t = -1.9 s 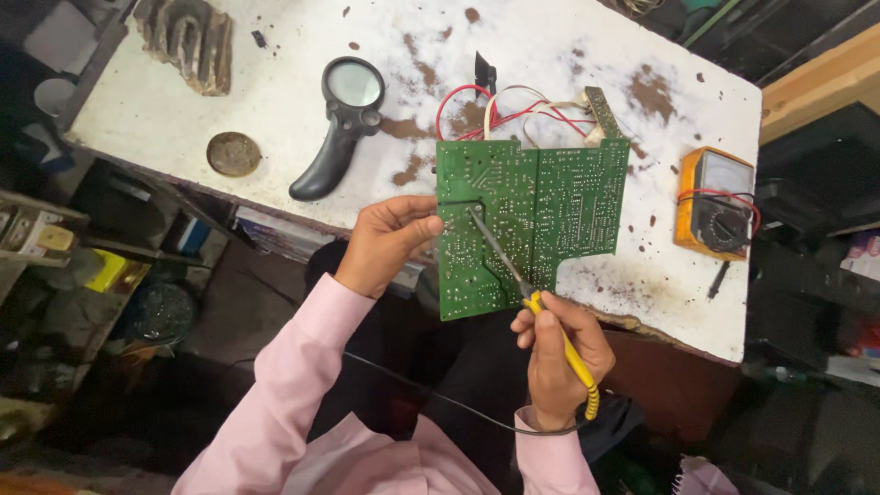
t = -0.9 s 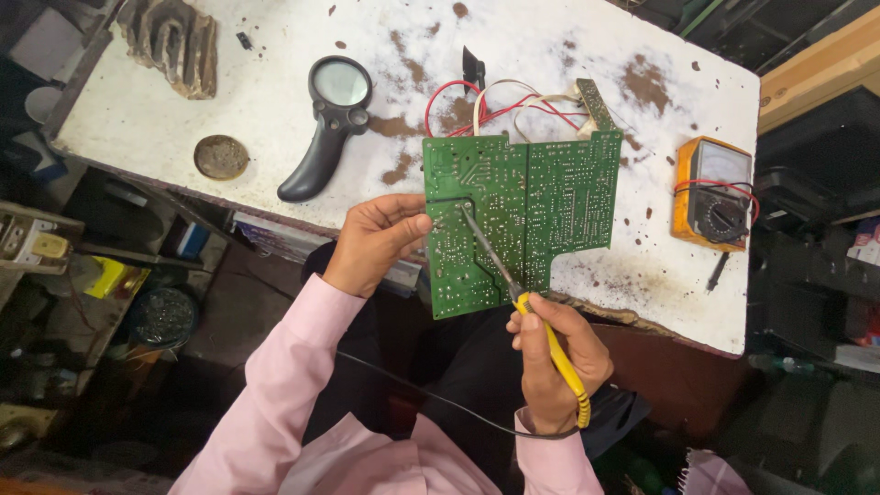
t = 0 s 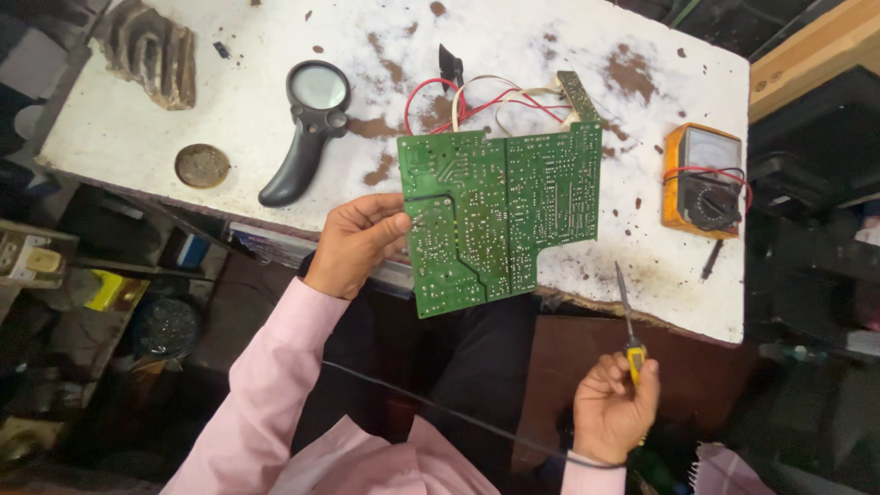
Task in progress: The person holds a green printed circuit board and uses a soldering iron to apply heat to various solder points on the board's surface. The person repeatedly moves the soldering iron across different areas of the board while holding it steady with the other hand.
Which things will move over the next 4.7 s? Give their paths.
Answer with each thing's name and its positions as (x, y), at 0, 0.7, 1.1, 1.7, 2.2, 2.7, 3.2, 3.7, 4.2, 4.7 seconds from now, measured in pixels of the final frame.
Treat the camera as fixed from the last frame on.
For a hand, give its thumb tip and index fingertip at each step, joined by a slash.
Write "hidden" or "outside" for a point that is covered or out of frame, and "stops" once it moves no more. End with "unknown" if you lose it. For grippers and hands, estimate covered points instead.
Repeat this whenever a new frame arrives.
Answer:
yellow-handled soldering iron: (635, 352) (506, 296) (506, 297) (507, 295) (514, 290) (507, 295) (507, 297) (510, 296) (626, 355) (561, 360)
left hand: (407, 217)/(417, 197) (408, 215)/(418, 194) (409, 216)/(416, 195) (410, 217)/(416, 200) (411, 220)/(412, 201) (410, 221)/(413, 202) (409, 221)/(412, 202) (407, 221)/(410, 202) (405, 221)/(410, 201) (392, 263)/(393, 255)
right hand: (657, 363)/(643, 351) (510, 311)/(518, 290) (511, 312)/(516, 290) (514, 309)/(520, 288) (524, 304)/(526, 285) (515, 310)/(520, 289) (515, 311)/(521, 291) (517, 309)/(523, 290) (651, 358)/(629, 361) (586, 366)/(571, 348)

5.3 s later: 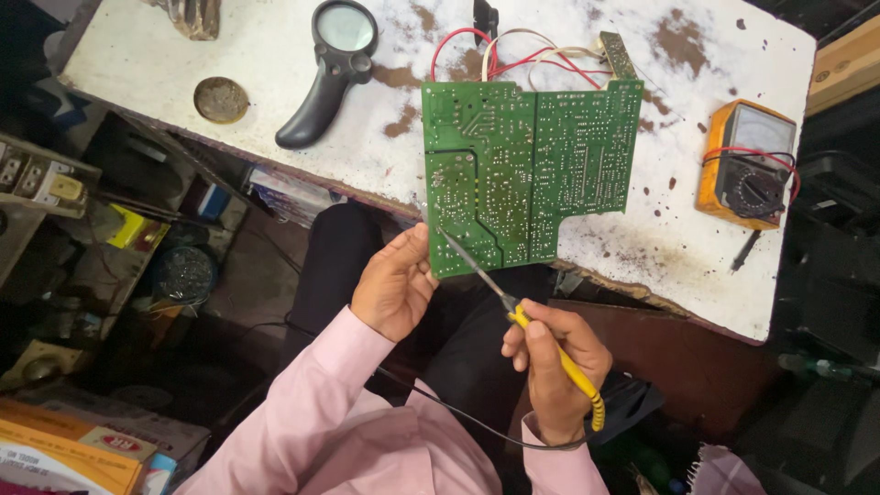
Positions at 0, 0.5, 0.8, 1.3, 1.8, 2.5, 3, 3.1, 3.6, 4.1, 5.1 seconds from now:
green printed circuit board: (527, 170) (528, 171) (526, 185) (523, 191) (527, 193) (524, 190) stops
yellow-handled soldering iron: (520, 315) (544, 293) (539, 294) (523, 296) (523, 295) (538, 289) (535, 291) stops
left hand: (419, 228)/(437, 228) (435, 222)/(444, 222) (432, 239)/(438, 244) (411, 220)/(441, 222) (418, 223)/(441, 225) (427, 212)/(439, 211) (424, 207)/(451, 211) stops
right hand: (536, 324)/(529, 306) (571, 305)/(555, 286) (567, 304)/(552, 287) (545, 304)/(534, 288) (545, 304)/(533, 288) (565, 294)/(548, 283) (564, 296)/(547, 285) (562, 297)/(546, 285) (563, 297)/(545, 289) (562, 291)/(546, 282) (564, 297)/(545, 289)

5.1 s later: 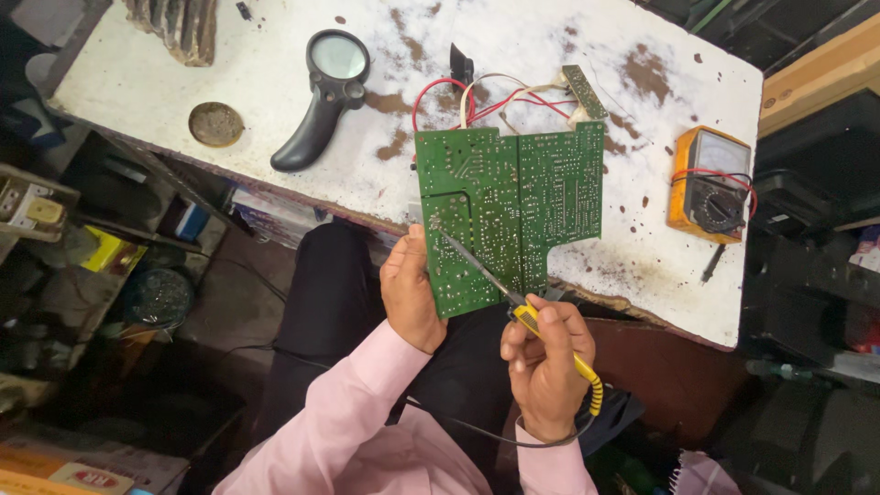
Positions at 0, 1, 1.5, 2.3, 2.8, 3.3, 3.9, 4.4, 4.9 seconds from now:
green printed circuit board: (509, 210) (509, 209) (509, 210) (509, 209) (508, 210) (488, 215) (509, 209) (512, 194) (514, 188)
yellow-handled soldering iron: (524, 312) (522, 308) (518, 312) (517, 316) (509, 325) (631, 358) (543, 308) (275, 133) (285, 133)
left hand: (414, 230)/(439, 237) (412, 229)/(438, 233) (411, 231)/(438, 234) (412, 229)/(439, 229) (410, 230)/(439, 229) (398, 235)/(436, 225) (430, 236)/(444, 232) (436, 214)/(456, 214) (411, 194)/(435, 195)
right hand: (552, 313)/(533, 306) (548, 308)/(531, 301) (543, 314)/(527, 305) (546, 318)/(526, 312) (530, 329)/(519, 319) (663, 363)/(639, 353) (573, 308)/(555, 291) (245, 126)/(250, 117) (263, 127)/(270, 120)

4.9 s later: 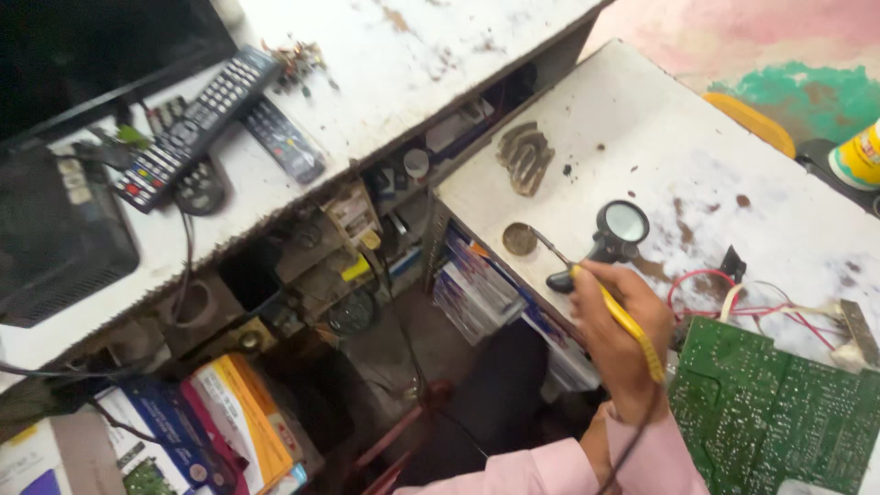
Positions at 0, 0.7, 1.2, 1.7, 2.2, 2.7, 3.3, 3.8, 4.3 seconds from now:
green printed circuit board: (777, 412) (752, 430) (754, 429) (755, 430) (751, 427) (757, 431) (749, 426) stops
yellow-handled soldering iron: (594, 286) outside outside outside outside outside outside outside outside
left hand: (654, 364)/(676, 375) (634, 391)/(675, 404) (635, 388)/(672, 403) (636, 387)/(676, 401) (633, 388)/(672, 401) (642, 405)/(673, 404) (638, 414)/(641, 389) (631, 412)/(637, 389) (631, 410)/(632, 387)
right hand: (584, 277)/(584, 271) outside outside outside outside outside outside outside outside

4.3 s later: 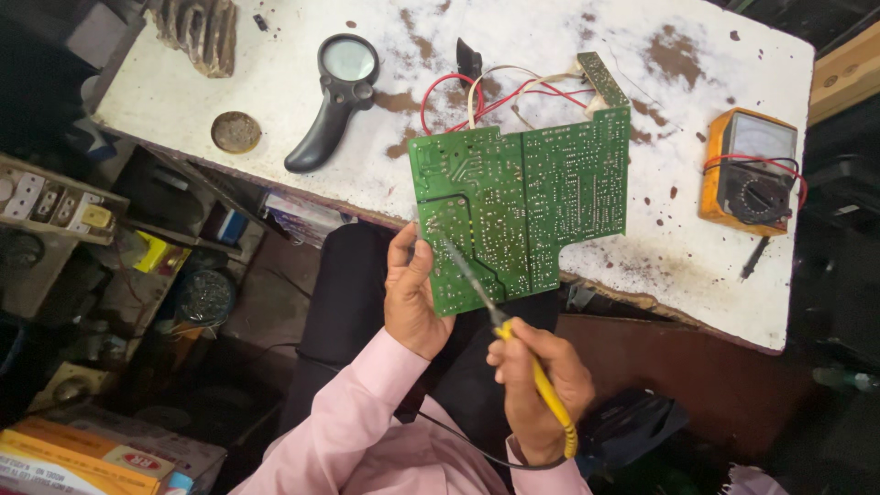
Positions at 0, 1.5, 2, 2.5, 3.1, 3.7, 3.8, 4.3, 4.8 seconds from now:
green printed circuit board: (520, 203) (519, 205) (518, 205) (520, 205) (522, 204) (546, 156) (544, 157) (526, 169) (526, 169)
yellow-handled soldering iron: (505, 329) (517, 312) (514, 314) (576, 336) (616, 336) (624, 289) (630, 287) (631, 269) (574, 291)
left hand: (419, 245)/(421, 223) (417, 243)/(424, 221) (418, 244)/(419, 227) (418, 244)/(418, 227) (420, 241)/(420, 226) (464, 179)/(458, 161) (464, 183)/(446, 158) (380, 258)/(383, 243) (364, 277)/(368, 263)
right hand: (517, 344)/(520, 328) (541, 316)/(526, 305) (537, 313)/(523, 305) (600, 346)/(593, 339) (644, 342)/(626, 332) (659, 298)/(623, 313) (665, 294)/(630, 313) (654, 273)/(620, 281) (601, 304)/(591, 291)

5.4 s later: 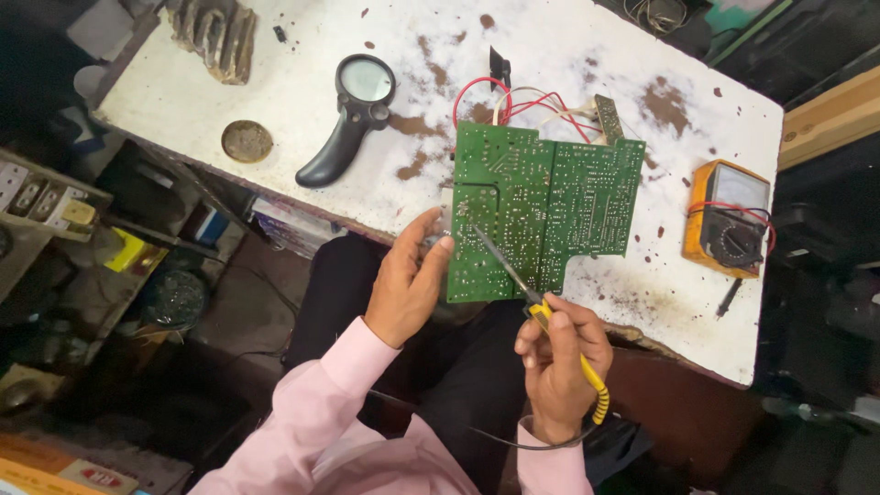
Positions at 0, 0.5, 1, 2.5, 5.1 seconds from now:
yellow-handled soldering iron: (539, 309) (532, 308) (525, 314) (635, 364) (550, 235)
left hand: (447, 246)/(437, 211) (447, 243)/(446, 212) (450, 244)/(444, 214) (450, 241)/(445, 212) outside
right hand: (563, 318)/(552, 300) (557, 312)/(543, 298) (545, 320)/(535, 306) (659, 372)/(646, 366) (590, 260)/(573, 261)

